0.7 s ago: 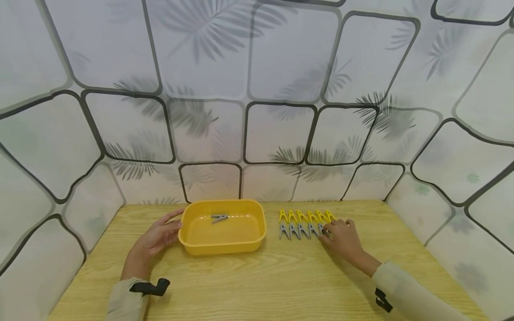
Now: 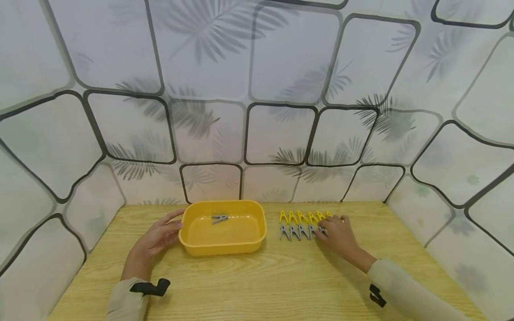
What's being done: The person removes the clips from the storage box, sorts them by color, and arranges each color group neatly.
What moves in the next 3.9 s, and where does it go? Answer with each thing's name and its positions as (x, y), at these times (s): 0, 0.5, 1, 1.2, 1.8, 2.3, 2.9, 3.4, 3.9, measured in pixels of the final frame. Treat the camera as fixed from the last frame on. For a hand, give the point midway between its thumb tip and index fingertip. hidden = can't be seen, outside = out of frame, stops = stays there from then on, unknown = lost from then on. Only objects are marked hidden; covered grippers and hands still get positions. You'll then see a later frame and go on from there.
right hand: (316, 229) (295, 211) (254, 208) (239, 210) (218, 220) (212, 222) (215, 225) stops

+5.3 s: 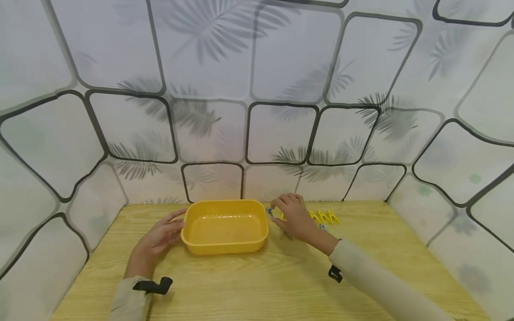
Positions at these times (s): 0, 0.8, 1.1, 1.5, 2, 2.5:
gray clothespin: (271, 212) (335, 219) (337, 227) stops
right hand: (271, 214) (335, 221) (339, 227) (341, 232) (339, 233) (338, 234)

